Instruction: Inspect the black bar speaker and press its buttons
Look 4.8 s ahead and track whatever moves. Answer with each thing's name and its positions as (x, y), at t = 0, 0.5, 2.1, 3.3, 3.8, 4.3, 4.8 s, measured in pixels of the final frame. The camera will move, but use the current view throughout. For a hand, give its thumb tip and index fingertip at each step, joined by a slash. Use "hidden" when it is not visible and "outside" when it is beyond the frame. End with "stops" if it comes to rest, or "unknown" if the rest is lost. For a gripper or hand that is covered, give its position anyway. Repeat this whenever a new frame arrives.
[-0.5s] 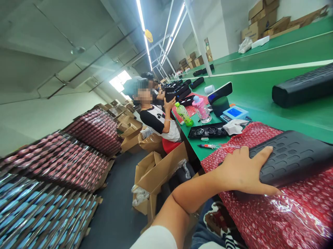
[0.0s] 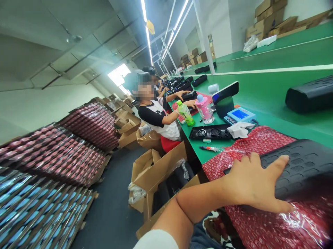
black bar speaker: (289, 176) (279, 181) (303, 199) outside outside outside outside
black speaker grille cover: (291, 169) (281, 180) (309, 220) hidden hidden hidden hidden
left hand: (307, 213)/(287, 155) (313, 209)/(268, 155) (297, 241)/(277, 172) outside/(318, 239) outside/(296, 248) outside/(308, 247) outside/(313, 245)

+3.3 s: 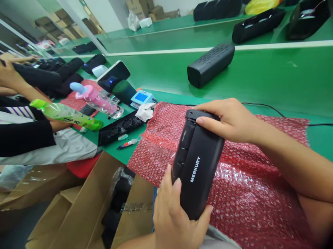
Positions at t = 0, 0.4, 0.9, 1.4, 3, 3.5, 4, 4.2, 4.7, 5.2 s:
black bar speaker: (197, 163) (199, 156) (196, 162) (198, 163) (174, 140) (172, 135) (178, 135) (171, 138) stops
left hand: (203, 197)/(177, 178) (197, 202)/(168, 198) (201, 199)/(168, 194) (200, 197)/(169, 191) (174, 167)/(158, 134) (162, 152)/(162, 129) (159, 155)/(163, 128) (156, 151)/(164, 125) (165, 146)/(162, 132) (165, 144)/(162, 132)
right hand: (194, 120)/(188, 114) (174, 195)/(159, 172) (176, 187)/(166, 147) (178, 162)/(164, 143) unknown

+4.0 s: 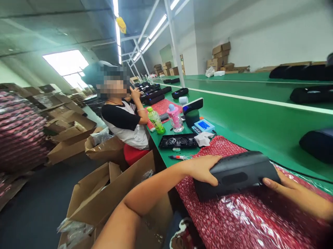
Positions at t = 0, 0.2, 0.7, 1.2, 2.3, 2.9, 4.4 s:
black bar speaker: (237, 176) (230, 175) (229, 174) (229, 175) (226, 174) (227, 174) (241, 178)
left hand: (217, 186)/(222, 160) (217, 181)/(226, 158) (227, 181)/(221, 163) (227, 179)/(222, 164) (228, 178)/(220, 165) (230, 179)/(221, 165) (219, 186)/(217, 160)
right hand: (261, 179)/(251, 160) (261, 176)/(249, 158) (262, 175)/(250, 158) (261, 176)/(250, 160) (247, 167)/(258, 154) (265, 159)/(255, 158) (273, 189)/(265, 151)

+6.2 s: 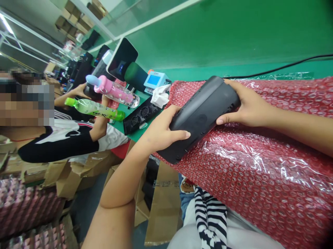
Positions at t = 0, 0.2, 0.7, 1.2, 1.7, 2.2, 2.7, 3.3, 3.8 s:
black bar speaker: (199, 118) (198, 118) (197, 118) (196, 118) (196, 120) (196, 125) (198, 123) (174, 116) (208, 3)
left hand: (189, 133)/(183, 113) (190, 133)/(184, 113) (187, 132)/(183, 114) (176, 119)/(181, 110) (176, 120)/(181, 111) (180, 123)/(182, 113) (194, 129)/(182, 112) (177, 120)/(172, 94) unknown
right hand: (216, 124)/(213, 79) (216, 124)/(213, 80) (214, 121)/(210, 80) (216, 116)/(226, 64) (196, 174)/(171, 143) (192, 212)/(172, 210) (191, 191)/(183, 183) (189, 170)/(194, 165) (242, 18)/outside

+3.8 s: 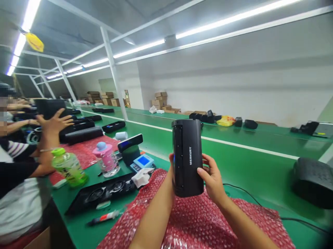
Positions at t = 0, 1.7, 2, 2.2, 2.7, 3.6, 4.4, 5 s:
black bar speaker: (187, 158) (189, 173) (192, 175) stops
right hand: (196, 168)/(198, 156) (195, 165)/(197, 153) (192, 171)/(207, 148) (192, 172)/(208, 149) (189, 177)/(206, 153) (192, 174)/(205, 150) (191, 173)/(203, 150) (191, 174)/(203, 152)

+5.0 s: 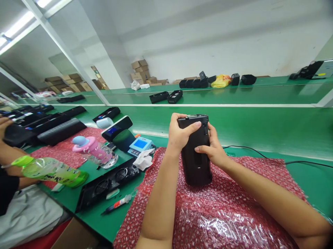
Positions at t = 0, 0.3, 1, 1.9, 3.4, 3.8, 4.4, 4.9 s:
right hand: (195, 148)/(203, 120) (194, 147)/(203, 119) (194, 156)/(202, 119) (195, 146)/(202, 119) (190, 160)/(196, 121) (193, 156)/(199, 124) stops

